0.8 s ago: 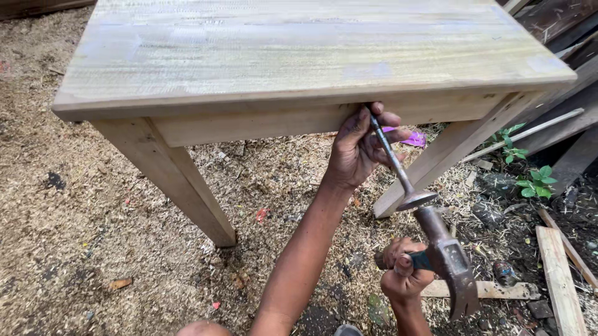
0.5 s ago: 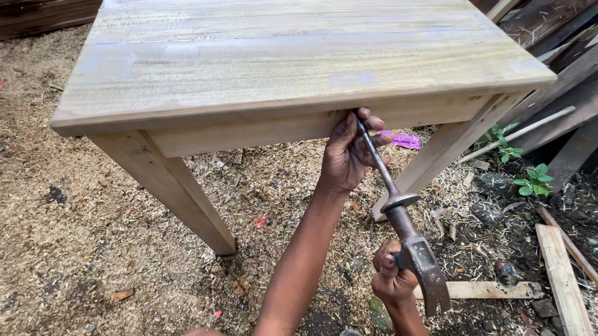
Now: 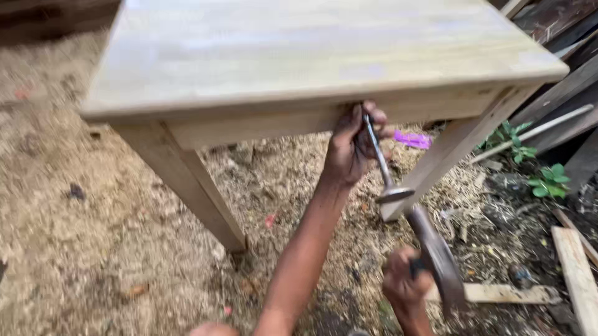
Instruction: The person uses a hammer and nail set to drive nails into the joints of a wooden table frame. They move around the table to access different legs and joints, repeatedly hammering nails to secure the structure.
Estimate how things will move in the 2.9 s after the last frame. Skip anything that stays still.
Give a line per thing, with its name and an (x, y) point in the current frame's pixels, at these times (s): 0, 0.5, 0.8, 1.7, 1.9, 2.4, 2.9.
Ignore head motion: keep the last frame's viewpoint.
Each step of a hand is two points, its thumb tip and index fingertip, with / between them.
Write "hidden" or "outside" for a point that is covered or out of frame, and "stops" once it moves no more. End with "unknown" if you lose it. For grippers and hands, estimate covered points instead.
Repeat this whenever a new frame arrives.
metal engine valve nail set: (383, 165) (395, 166) (390, 167) (390, 167) (391, 164) (382, 171) (383, 164)
claw hammer with teal handle: (434, 259) (453, 306) (449, 296) (421, 258) (447, 333) outside (465, 332)
right hand: (406, 261)/(403, 268) (412, 288)/(404, 288) (409, 283)/(400, 281) (396, 257)/(395, 258) (425, 296)/(417, 298) (424, 309)/(421, 312) (419, 303)/(411, 301)

